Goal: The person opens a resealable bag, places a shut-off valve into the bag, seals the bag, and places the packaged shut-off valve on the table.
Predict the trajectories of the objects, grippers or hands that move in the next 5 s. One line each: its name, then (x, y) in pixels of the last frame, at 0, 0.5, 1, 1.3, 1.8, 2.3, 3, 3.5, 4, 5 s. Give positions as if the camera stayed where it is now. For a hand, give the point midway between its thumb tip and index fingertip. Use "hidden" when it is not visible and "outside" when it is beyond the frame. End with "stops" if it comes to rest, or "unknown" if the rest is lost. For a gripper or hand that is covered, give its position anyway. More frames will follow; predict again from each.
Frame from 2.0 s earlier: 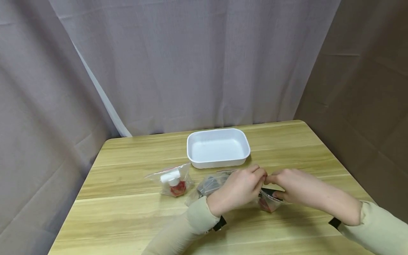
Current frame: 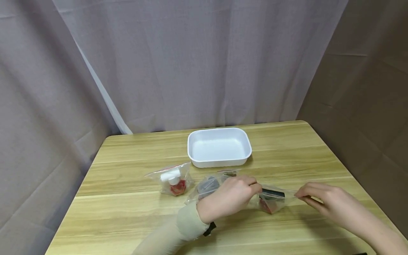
left hand: (262, 190) (262, 189) (261, 185) (262, 186) (267, 188) (266, 189) (262, 190) (264, 193) (270, 196) (269, 197)
right hand: (305, 198) (309, 199) (310, 201) (309, 200) (304, 197) (304, 198) (304, 201) (303, 199) (281, 200) (275, 200)

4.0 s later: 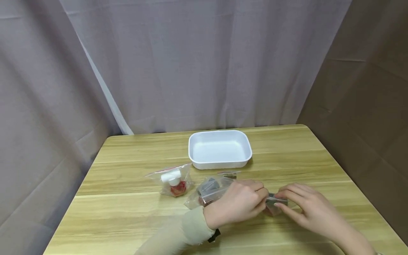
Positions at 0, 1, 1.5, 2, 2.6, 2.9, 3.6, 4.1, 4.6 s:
right hand: (281, 202) (274, 202) (277, 205) (280, 205) (285, 206) (290, 206) (298, 207) (306, 207) (308, 209)

